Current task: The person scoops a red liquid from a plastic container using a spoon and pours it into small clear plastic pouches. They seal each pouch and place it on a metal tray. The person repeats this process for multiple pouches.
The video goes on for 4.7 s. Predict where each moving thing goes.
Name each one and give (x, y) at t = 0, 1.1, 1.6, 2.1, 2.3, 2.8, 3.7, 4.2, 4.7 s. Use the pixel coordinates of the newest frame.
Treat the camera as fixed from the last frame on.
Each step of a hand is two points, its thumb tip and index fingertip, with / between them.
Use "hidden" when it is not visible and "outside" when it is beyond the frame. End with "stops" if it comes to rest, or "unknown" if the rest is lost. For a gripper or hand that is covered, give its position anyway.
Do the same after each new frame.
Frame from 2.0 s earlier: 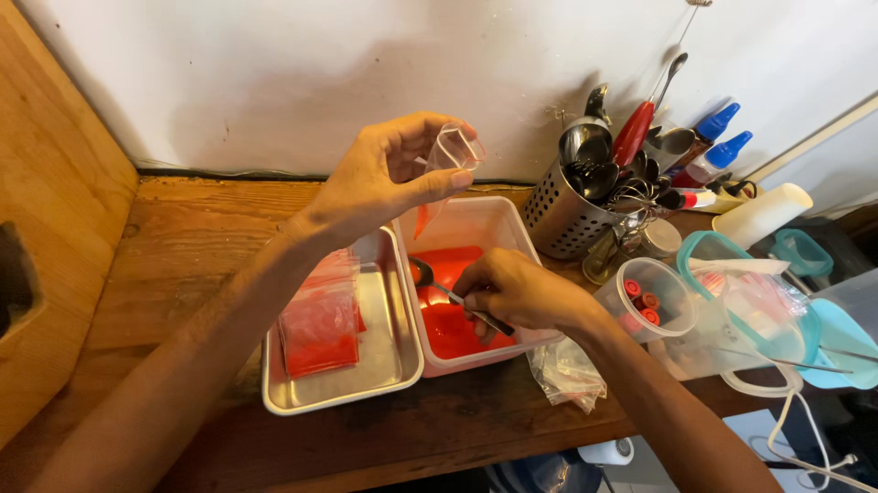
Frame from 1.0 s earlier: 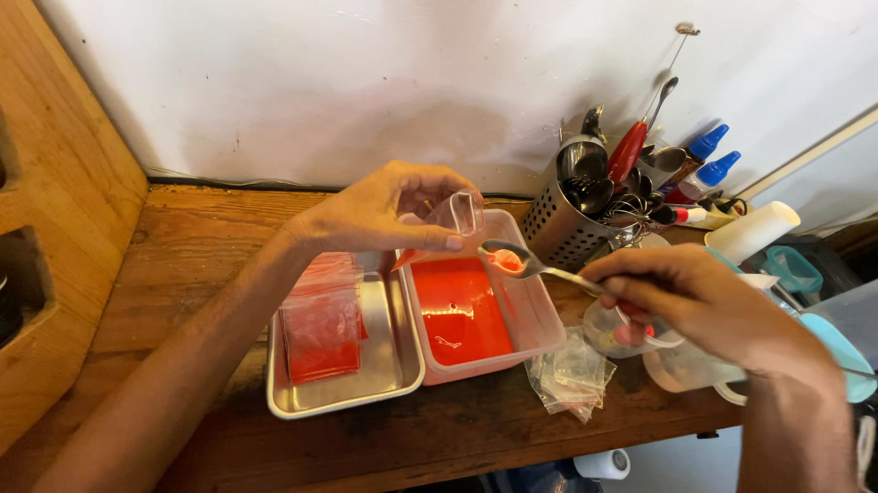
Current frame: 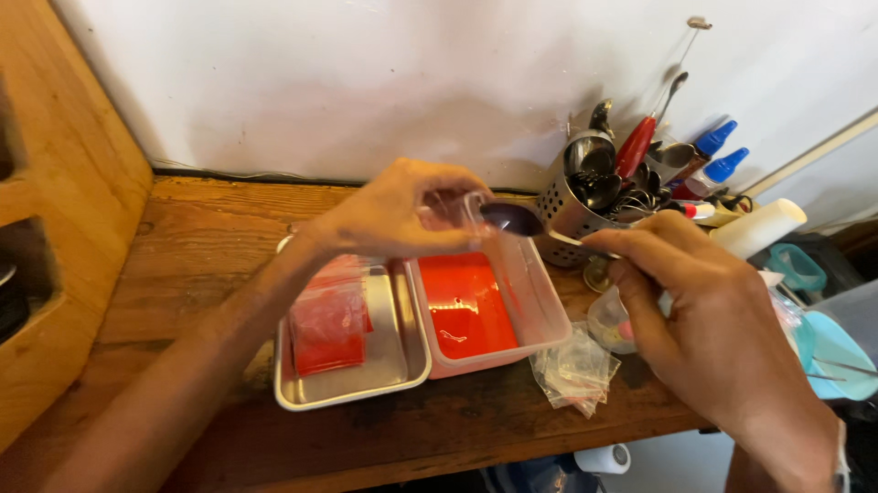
metal spoon: (562, 238) (471, 287) (491, 273) (577, 262) (569, 260) (523, 240) (501, 328) stops
small clear zip pouch: (453, 219) (443, 225) (437, 206) (451, 233) (455, 239) (459, 236) (458, 213) (453, 216) (473, 244)
left hand: (480, 240)/(491, 213) (467, 253)/(472, 216) (462, 233)/(472, 196) (470, 261)/(479, 227) (479, 270)/(491, 235) (483, 257)/(490, 231) (474, 232)/(497, 201) (452, 228)/(500, 191) (473, 264)/(493, 248)
right hand: (617, 266)/(584, 242) (478, 292)/(461, 283) (519, 287)/(492, 270) (615, 280)/(582, 261) (609, 272)/(572, 258) (538, 257)/(532, 238) (544, 328)/(507, 330) (483, 257)/(458, 159) (488, 245)/(470, 225)

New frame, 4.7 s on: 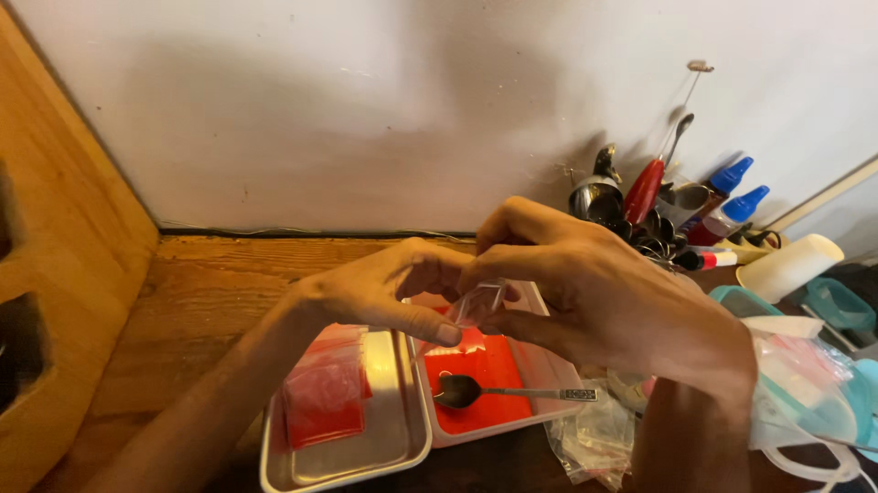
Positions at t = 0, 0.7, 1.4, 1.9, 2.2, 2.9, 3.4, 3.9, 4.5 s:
small clear zip pouch: (469, 310) (467, 294) (474, 298) (410, 327) (333, 377) (324, 392) (318, 404) stops
left hand: (463, 342)/(487, 320) (467, 276)/(467, 276) (474, 279)/(471, 280) (405, 319)/(402, 335) (311, 368)/(309, 377) (298, 360)/(294, 357) (293, 364)/(282, 366) (280, 366)/(262, 368) (297, 335)/(282, 320)
right hand: (477, 324)/(457, 301) (484, 282)/(471, 276) (492, 277)/(501, 288) (476, 317)/(448, 292) (486, 320)/(451, 292) (486, 322)/(465, 286) (511, 351)/(469, 302) (665, 432)/(670, 448) (575, 454)/(584, 445)

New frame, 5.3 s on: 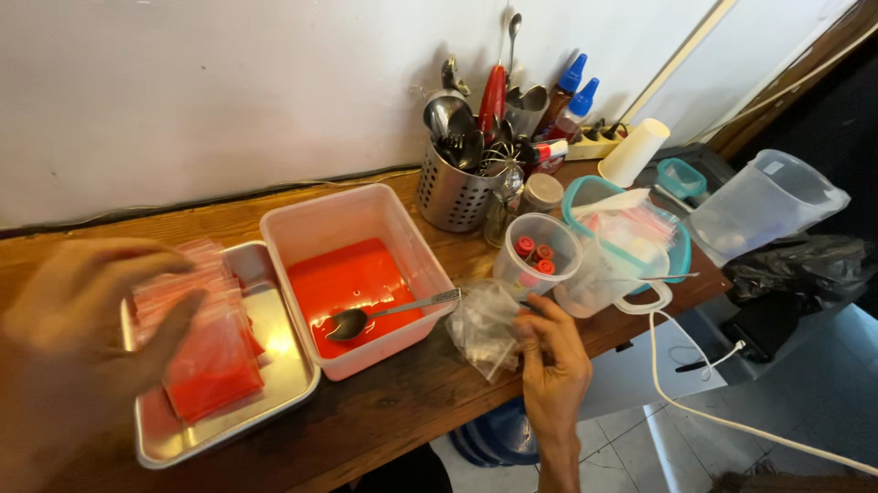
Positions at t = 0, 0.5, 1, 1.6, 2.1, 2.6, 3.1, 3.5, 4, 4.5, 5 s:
small clear zip pouch: hidden hidden (515, 310) (552, 251) (330, 166) (336, 174) (331, 183) (321, 186) (323, 167) (329, 161) (321, 179)
pile of empty clear pouches: (486, 329) (501, 325) (493, 301) (493, 311) (480, 318) stops
left hand: (198, 279)/(184, 263) (499, 334)/(488, 300) (484, 367)/(486, 332) (522, 410)/(496, 371) (334, 173)/(325, 178) (332, 173)/(336, 162) (313, 183)/(307, 178) (325, 188)/(314, 182) (315, 175)/(314, 117) (326, 188)/(309, 201) (312, 204)/(316, 159)
right hand: (522, 323)/(513, 325) (525, 285)/(519, 284) (553, 300)/(544, 313) (567, 253)/(587, 238) (351, 162)/(352, 169) (344, 198)/(367, 191) (345, 189)/(329, 164) (341, 173)/(346, 172) (342, 187)/(344, 179) (345, 151)/(344, 149) (347, 195)/(331, 187)

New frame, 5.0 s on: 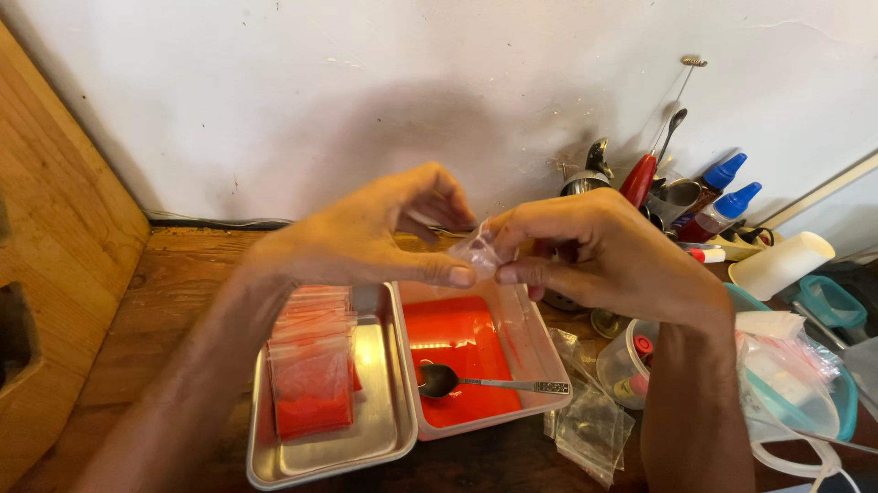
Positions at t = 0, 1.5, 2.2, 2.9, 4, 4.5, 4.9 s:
metal spoon: (490, 383) (490, 383) (473, 372) (457, 331) (516, 339) (574, 314) (502, 311)
small clear zip pouch: (476, 255) (469, 237) (436, 205) (435, 192) (410, 282) (449, 314) (450, 307)
left hand: (465, 279)/(467, 228) (481, 259)/(497, 222) (452, 197)/(481, 152) (433, 159)/(473, 143) (416, 303)/(457, 273) (450, 344)/(496, 304) (464, 333)/(499, 312)
right hand: (502, 278)/(486, 266) (503, 261)/(479, 234) (498, 368)/(482, 369) (503, 344)/(485, 344) (552, 348)/(540, 358) (612, 325)/(604, 335) (535, 317)/(518, 315)

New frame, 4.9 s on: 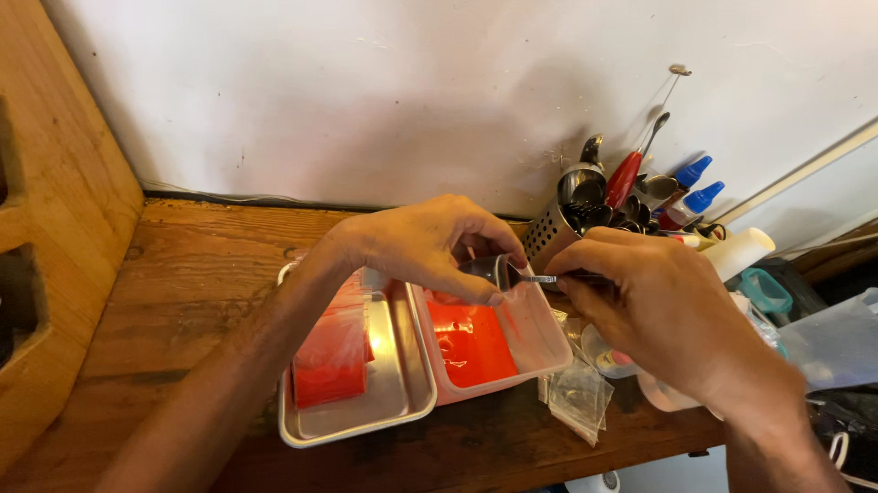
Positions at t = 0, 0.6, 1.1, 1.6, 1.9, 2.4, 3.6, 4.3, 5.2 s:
metal spoon: (535, 278) (544, 255) (523, 294) (481, 309) (458, 314) (470, 300) (571, 293) (518, 286) (579, 277)
small clear zip pouch: (483, 275) (486, 255) (458, 216) (474, 235) (476, 237) (464, 233) (475, 275) (479, 277) (465, 250)
left hand: (500, 297)/(525, 281) (501, 276)/(524, 258) (468, 238)/(497, 202) (484, 255)/(518, 220) (486, 260)/(520, 225) (478, 251)/(511, 218) (473, 292)/(516, 279) (487, 300)/(511, 282) (468, 267)/(498, 245)
right hand: (562, 284)/(545, 282) (584, 254)/(579, 254) (562, 312)/(538, 293) (505, 320)/(497, 330) (481, 318)/(454, 315) (491, 308)/(474, 301) (600, 300)/(581, 301) (532, 292)/(512, 288) (609, 296)/(593, 282)

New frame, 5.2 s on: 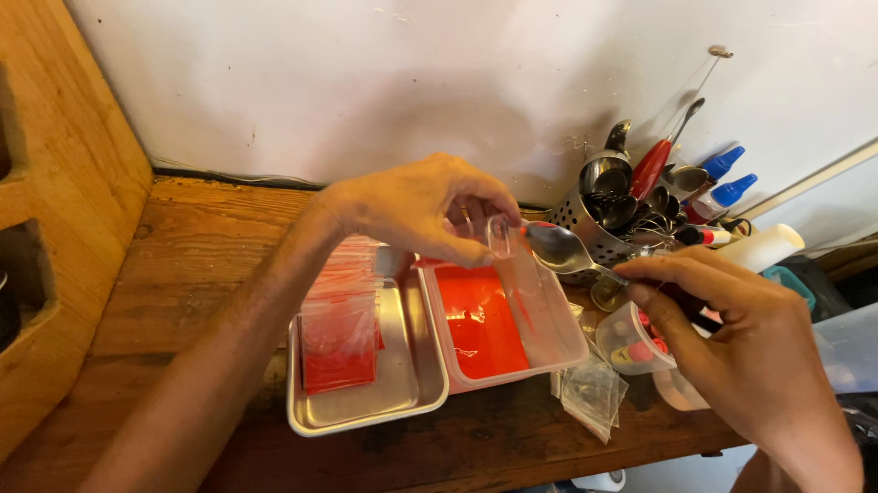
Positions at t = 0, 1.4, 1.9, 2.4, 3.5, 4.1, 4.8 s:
metal spoon: (604, 271) (528, 298) (621, 277) (570, 264) (530, 350) (516, 350) (516, 350)
small clear zip pouch: (483, 238) (483, 220) (491, 242) (499, 255) (501, 243) (495, 272) (430, 296)
left hand: (486, 256)/(518, 235) (487, 241)/(528, 204) (497, 263)/(535, 231) (507, 275)/(544, 255) (497, 247)/(546, 213) (477, 274)/(559, 178) (428, 216)/(494, 135)
right hand: (636, 293)/(620, 277) (562, 314)/(534, 298) (667, 289)/(636, 283) (609, 280)/(571, 263) (552, 340)/(529, 329) (511, 263)/(495, 239) (451, 279)/(470, 280)

